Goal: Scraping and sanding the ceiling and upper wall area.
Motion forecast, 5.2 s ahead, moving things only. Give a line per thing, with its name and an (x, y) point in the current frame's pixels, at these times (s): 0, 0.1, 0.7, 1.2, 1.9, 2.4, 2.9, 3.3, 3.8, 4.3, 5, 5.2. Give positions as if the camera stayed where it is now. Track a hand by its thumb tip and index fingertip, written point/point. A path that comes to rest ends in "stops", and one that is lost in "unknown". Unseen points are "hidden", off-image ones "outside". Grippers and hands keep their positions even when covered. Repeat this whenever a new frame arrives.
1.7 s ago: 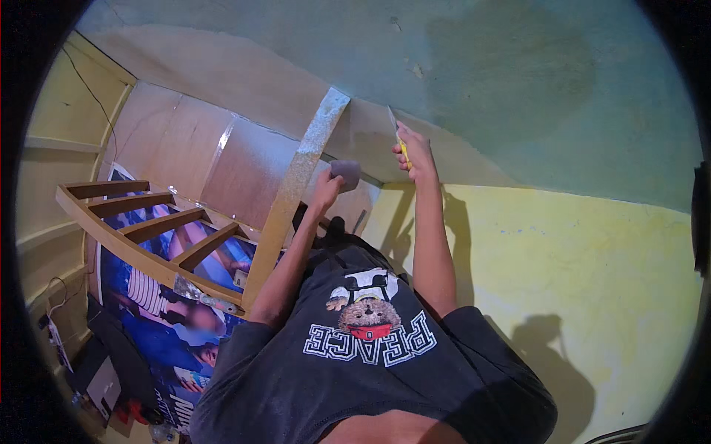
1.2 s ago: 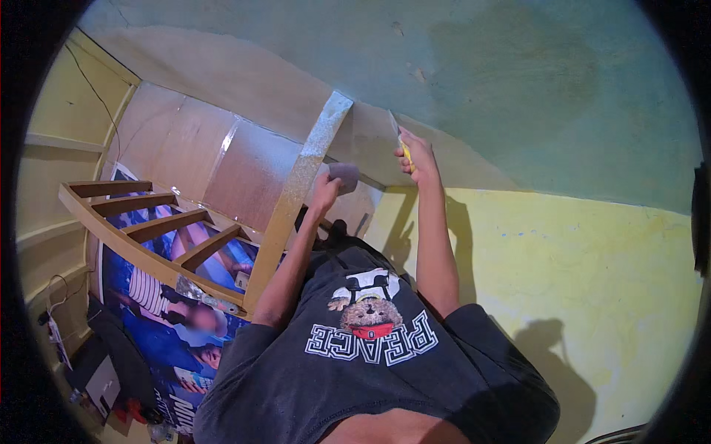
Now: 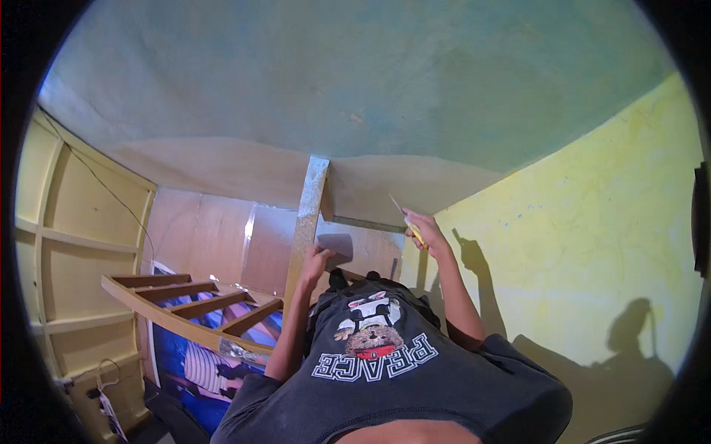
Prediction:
putty knife with yellow handle: (408, 221) (408, 225) (418, 226) (425, 222) hidden hidden hidden (587, 2) (409, 213) (412, 219) (409, 220) (410, 213)
folded purple-gray sandpaper: (336, 248) (346, 250) (392, 249) (413, 237) (410, 220) (399, 223) (402, 233) (385, 224) (378, 222) (393, 236) (392, 227) (393, 219)
left hand: (332, 253)/(336, 245) (337, 255)/(339, 247) (391, 253)/(387, 246) (410, 240)/(409, 237) (402, 225)/(395, 220) (392, 228)/(386, 222) (395, 235)/(389, 234) (378, 222)/(381, 215) (369, 219)/(371, 216) (391, 234)/(389, 230) (391, 232)/(389, 217) (388, 224)/(385, 211)
right hand: (409, 216)/(403, 210) (410, 222)/(403, 215) (418, 233)/(413, 230) (429, 231)/(426, 223) unknown

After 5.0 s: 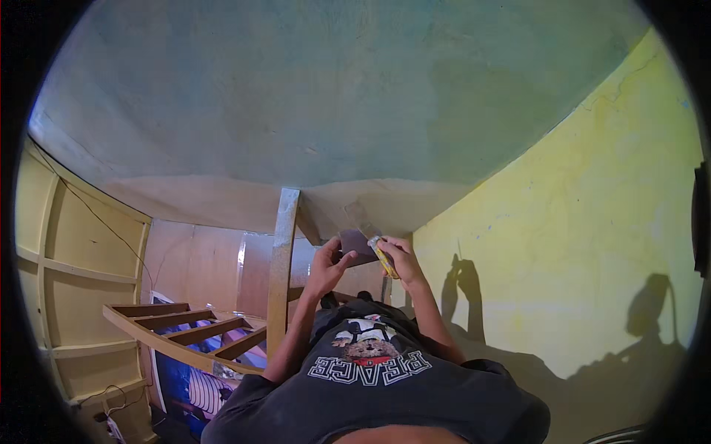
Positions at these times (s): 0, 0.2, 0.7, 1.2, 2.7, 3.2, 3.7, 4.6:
putty knife with yellow handle: (373, 241) (374, 234) (385, 196) (373, 218) (366, 221) (372, 221) (373, 227) (381, 235)
folded purple-gray sandpaper: (357, 249) (357, 241) (349, 231) (359, 226) (343, 227) (337, 239) (344, 258) (339, 245)
left hand: (356, 254)/(354, 240) (353, 247)/(351, 234) (350, 237)/(348, 224) (355, 239)/(338, 222) (337, 243)/(319, 226) (336, 246)/(334, 231) (341, 258)/(341, 249) (336, 245)/(336, 230)
right hand: (381, 242)/(372, 244) (380, 234)/(372, 237) (382, 215)/(386, 211) (367, 232)/(369, 228) (361, 236)/(356, 230) (374, 239)/(369, 236) (376, 242)/(371, 236) (378, 249)/(383, 225)

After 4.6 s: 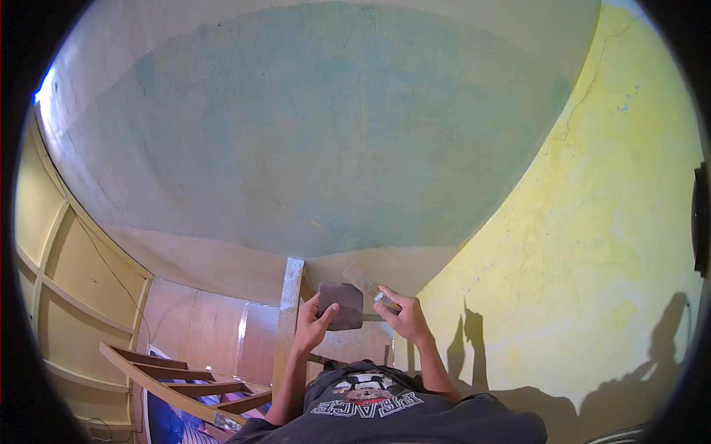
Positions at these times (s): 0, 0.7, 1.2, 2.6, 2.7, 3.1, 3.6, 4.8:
putty knife with yellow handle: (378, 296) (389, 274) (393, 271) (387, 284) (380, 280) (376, 272) (367, 271) (359, 274)
folded purple-gray sandpaper: (341, 305) (354, 285) (353, 277) (304, 312) (299, 314) (293, 315) (293, 316) (281, 323)
left hand: (339, 305)/(338, 293) (348, 284)/(351, 273) (350, 278)/(352, 267) (299, 312)/(299, 303) (295, 314)/(295, 305) (288, 313)/(288, 305) (288, 315)/(288, 307) (275, 324)/(275, 317)
right hand: (376, 308)/(380, 288) (392, 291)/(394, 270) (395, 287)/(400, 267) (386, 280)/(383, 286) (380, 277)/(379, 285) (376, 271)/(381, 283) (369, 267)/(371, 280) (359, 267)/(355, 277)

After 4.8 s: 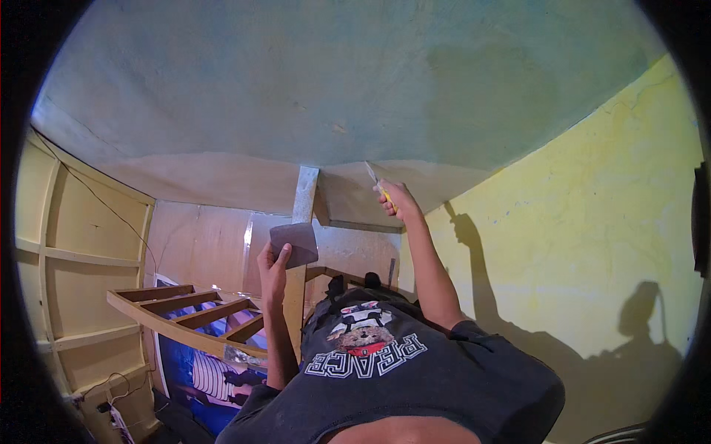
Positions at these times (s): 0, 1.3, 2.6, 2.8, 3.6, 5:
putty knife with yellow handle: (379, 186) (378, 205) outside outside outside (382, 224)
folded purple-gray sandpaper: (294, 244) (340, 231) (357, 221) (357, 219) (360, 223) (394, 231)
left hand: (288, 246)/(288, 237) (337, 233)/(336, 221) (352, 224)/(351, 210) (353, 222)/(351, 208) (355, 224)/(353, 209) (378, 255)/(379, 238)
right hand: (379, 178)/(374, 189) (381, 213)/(377, 209) (525, 18)/outside (525, 12)/outside outside (379, 236)/(374, 239)

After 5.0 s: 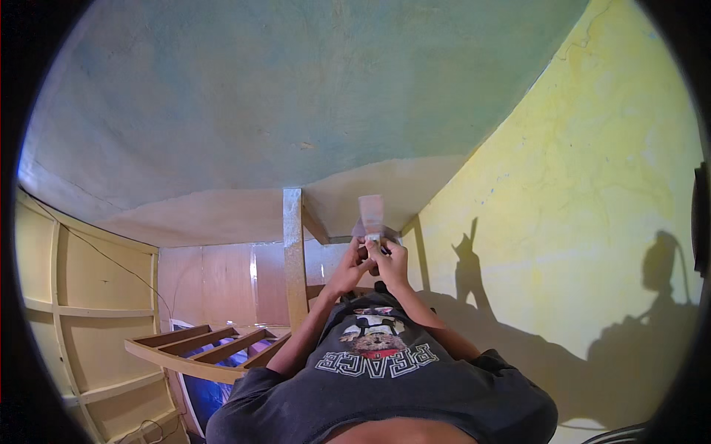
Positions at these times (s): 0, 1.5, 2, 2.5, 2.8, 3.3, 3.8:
putty knife with yellow handle: (372, 228) (317, 181) (322, 181) (328, 186) (317, 181) stops
folded purple-gray sandpaper: (384, 232) (387, 251) (391, 252) (393, 256) (397, 257) (398, 265) (399, 263)
left hand: (374, 258)/(372, 242) (315, 186)/(304, 188) (319, 188)/(307, 191) (327, 188)/(314, 193) (317, 185)/(308, 189) stops
right hand: (370, 240)/(368, 244) (377, 253)/(381, 254) (382, 253)/(387, 257) (383, 255)/(388, 261) (390, 258)/(395, 266) stops

